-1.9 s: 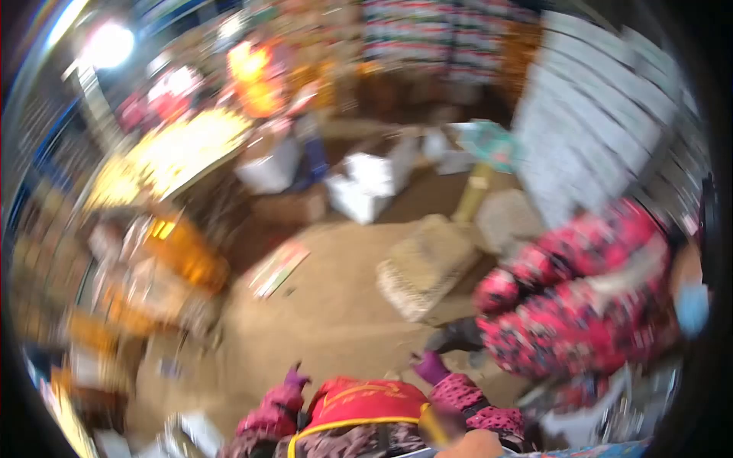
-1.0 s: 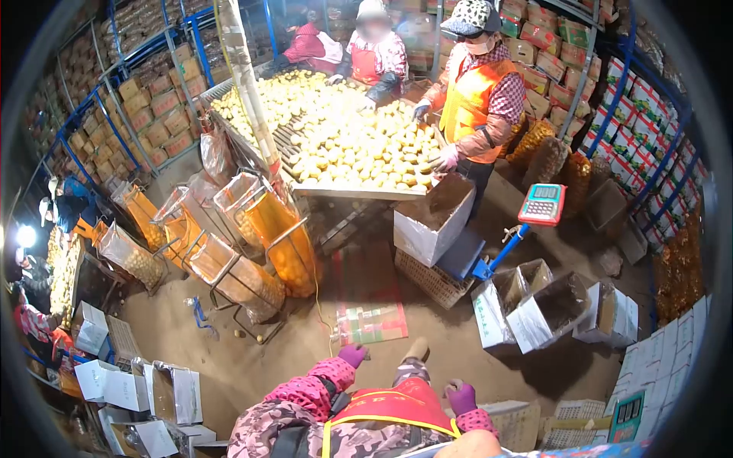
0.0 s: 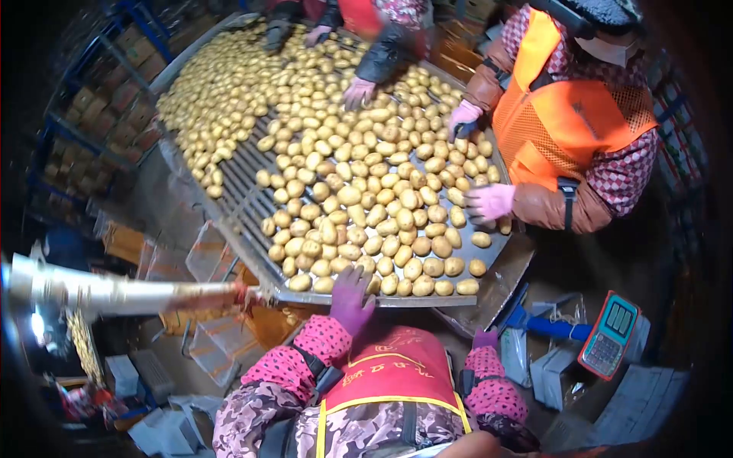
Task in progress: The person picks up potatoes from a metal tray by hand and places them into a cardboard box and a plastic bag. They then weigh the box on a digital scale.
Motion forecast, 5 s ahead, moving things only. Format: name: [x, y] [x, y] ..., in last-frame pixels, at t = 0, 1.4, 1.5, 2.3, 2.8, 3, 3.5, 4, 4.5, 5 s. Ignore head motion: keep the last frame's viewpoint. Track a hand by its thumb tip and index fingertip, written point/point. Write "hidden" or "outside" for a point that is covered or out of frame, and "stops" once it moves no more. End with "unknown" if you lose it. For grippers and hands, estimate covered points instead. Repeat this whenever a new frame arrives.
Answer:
yellow potato: hidden hidden hidden hidden hidden [322, 283] [341, 282] [304, 294] [298, 299] [289, 306]
left hand: [372, 297]/[370, 274] [343, 282]/[339, 259] [347, 282]/[345, 261] [375, 265]/[376, 250] [372, 259]/[370, 247] [370, 264]/[370, 257] [334, 268]/[348, 268] [299, 277]/[316, 281] [295, 287]/[311, 288] [295, 297]/[309, 296]
right hand: [477, 327]/[493, 325] [384, 261]/[388, 239] [382, 267]/[383, 244] [403, 222]/[403, 202] [421, 206]/[421, 190] [420, 216]/[427, 196] [378, 235]/[371, 212] [367, 271]/[362, 247] [326, 228]/[317, 212] [272, 238]/[267, 230]

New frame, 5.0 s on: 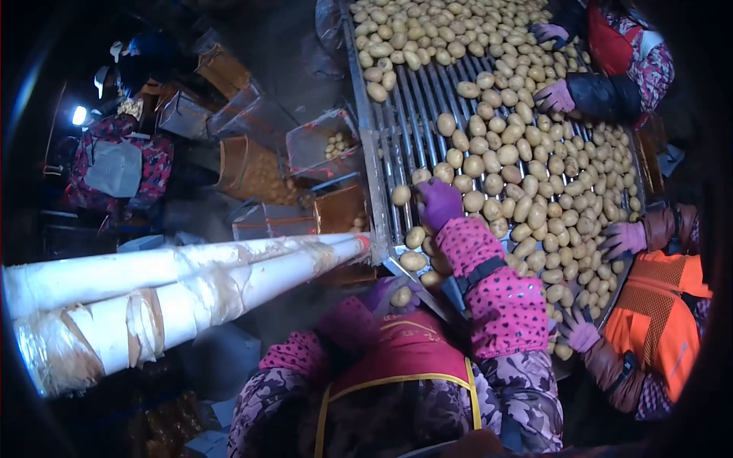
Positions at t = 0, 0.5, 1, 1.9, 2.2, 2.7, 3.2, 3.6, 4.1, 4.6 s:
yellow potato: [401, 297] [403, 304] [394, 301] [414, 287] [413, 290] [423, 298] [455, 295] [460, 307] [470, 324] [457, 318]
yellow potato: hidden [419, 281] [407, 284] [425, 271] [424, 273] [438, 283] [458, 289] [477, 295] [483, 307] [472, 295]
yellow potato: hidden hidden hidden hidden hidden [515, 291] [494, 302] [468, 313] [478, 321] [470, 314]
left hand: [409, 287]/[418, 288] [412, 285]/[427, 272] [397, 275]/[413, 276] [419, 257]/[432, 267] [419, 257]/[430, 270] [438, 269]/[447, 281] [470, 272]/[482, 279] [472, 281]/[483, 293] [477, 326]/[486, 316] [470, 315]/[480, 298]
right hand: [421, 201]/[421, 189] [458, 226]/[455, 206] [431, 238]/[435, 213] [492, 320]/[503, 310] [508, 307]/[519, 295] [513, 290]/[520, 288] [442, 307]/[471, 284] [455, 323]/[483, 304] [466, 329]/[492, 312] [465, 326]/[485, 310]

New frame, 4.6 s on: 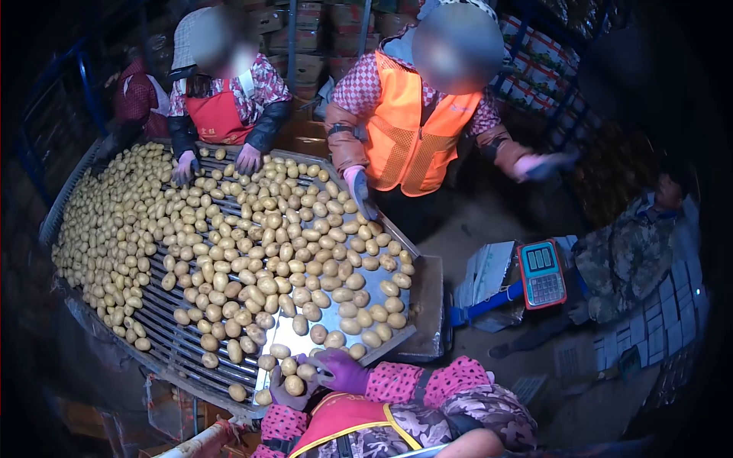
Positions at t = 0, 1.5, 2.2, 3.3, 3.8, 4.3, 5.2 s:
yellow potato: [294, 386] [302, 387] [301, 401] [367, 365] [336, 377] [165, 261] [310, 377]
yellow potato: [289, 366] hidden [292, 386] hidden [332, 361] [322, 361] [301, 361]
yellow potato: [306, 372] hidden [308, 389] [381, 354] [344, 364] [336, 364] [318, 362]
left hand: [304, 373]/[298, 360] [283, 367]/[301, 359] [308, 390]/[301, 375] [377, 340]/[384, 353] [321, 355]/[337, 352] [128, 246]/[146, 236] [289, 355]/[299, 355]
right hand: [315, 379]/[305, 359] [304, 396]/[287, 368] [339, 368]/[335, 355] [511, 343]/[512, 347] [411, 329]/[406, 328] [294, 179]/[262, 183] [184, 119]/[166, 134]

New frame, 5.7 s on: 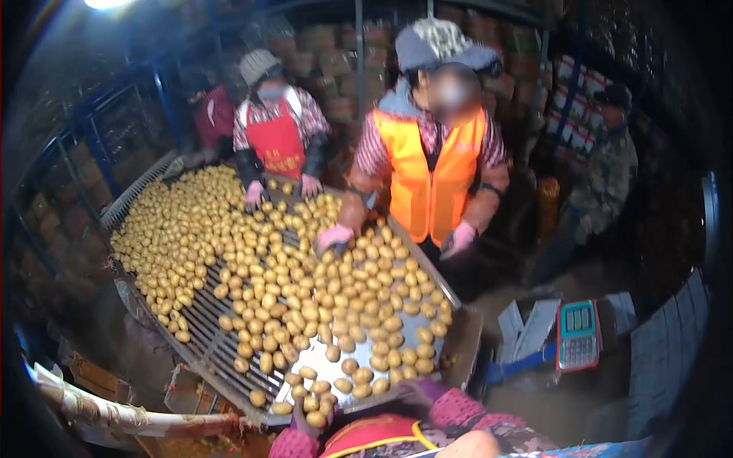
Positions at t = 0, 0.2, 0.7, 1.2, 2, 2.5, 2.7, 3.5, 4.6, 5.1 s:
yellow potato: [316, 419] [318, 411] [311, 450] outside hidden hidden hidden hidden hidden hidden
yellow potato: [312, 403] [313, 398] [294, 440] outside hidden hidden hidden hidden hidden hidden
yellow potato: [325, 409] [326, 401] [309, 433] outside hidden hidden hidden hidden hidden hidden
left hand: [299, 396]/[318, 393] [301, 392]/[324, 393] [276, 441]/[297, 425] outside [267, 453]/[274, 454] [299, 430]/[294, 422] [306, 423]/[295, 411] [328, 353]/[308, 338] [308, 407]/[298, 396] [326, 394]/[304, 376]
right hand: [401, 382]/[396, 385] [441, 369]/[435, 372] [319, 410]/[310, 402] [317, 421]/[290, 404] [311, 427]/[290, 409] [344, 424]/[348, 407] [394, 400]/[403, 382] [378, 403]/[376, 387] [349, 424]/[348, 405] [362, 398]/[358, 379]

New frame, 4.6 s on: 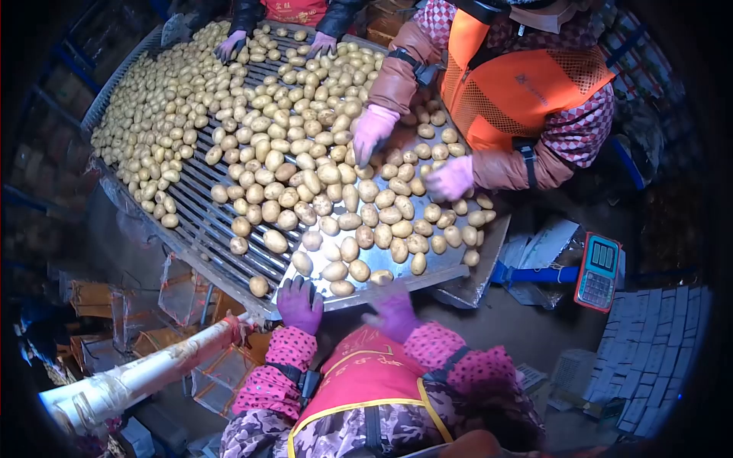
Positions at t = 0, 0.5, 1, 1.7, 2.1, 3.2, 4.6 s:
left hand: [319, 297]/[308, 283] [341, 279]/[317, 257] [369, 259]/[358, 236] [399, 226]/[394, 201] [378, 274]/[382, 251] [300, 188]/[282, 177] [329, 292]/[308, 272]
right hand: [367, 318]/[367, 295] [385, 288]/[383, 264] [401, 255]/[403, 232] [424, 279]/[434, 254] [395, 259]/[396, 236] [360, 203]/[355, 180] [434, 270]/[442, 246]

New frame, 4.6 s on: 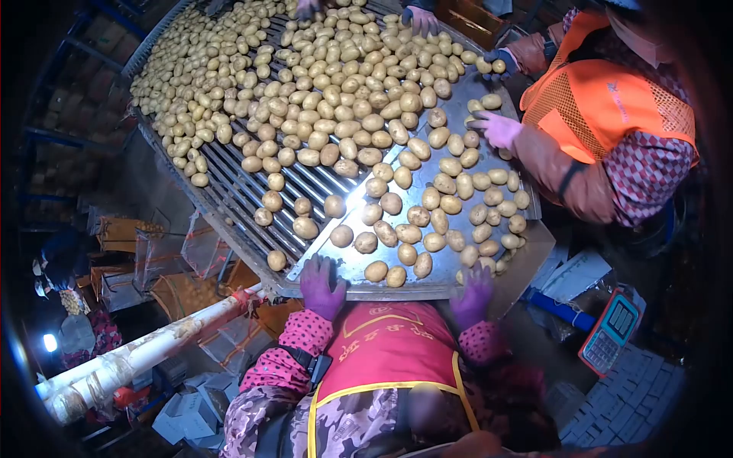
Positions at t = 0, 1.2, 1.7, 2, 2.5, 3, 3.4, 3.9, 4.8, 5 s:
left hand: [344, 283]/[328, 259] [380, 273]/[361, 243] [342, 280]/[335, 262] [331, 248]/[316, 227] [388, 233]/[384, 218] [380, 298]/[385, 282] [336, 283]/[330, 264] [340, 285]/[335, 263] [337, 241]/[317, 214] [346, 187]/[325, 160]
right hand: [453, 286]/[468, 265] [446, 284]/[457, 266] [397, 260]/[401, 241] [433, 242]/[438, 216] [440, 291]/[460, 271] [433, 259]/[443, 240] [454, 252]/[469, 234] [425, 289]/[436, 266] [407, 208]/[410, 190] [355, 155]/[354, 137]

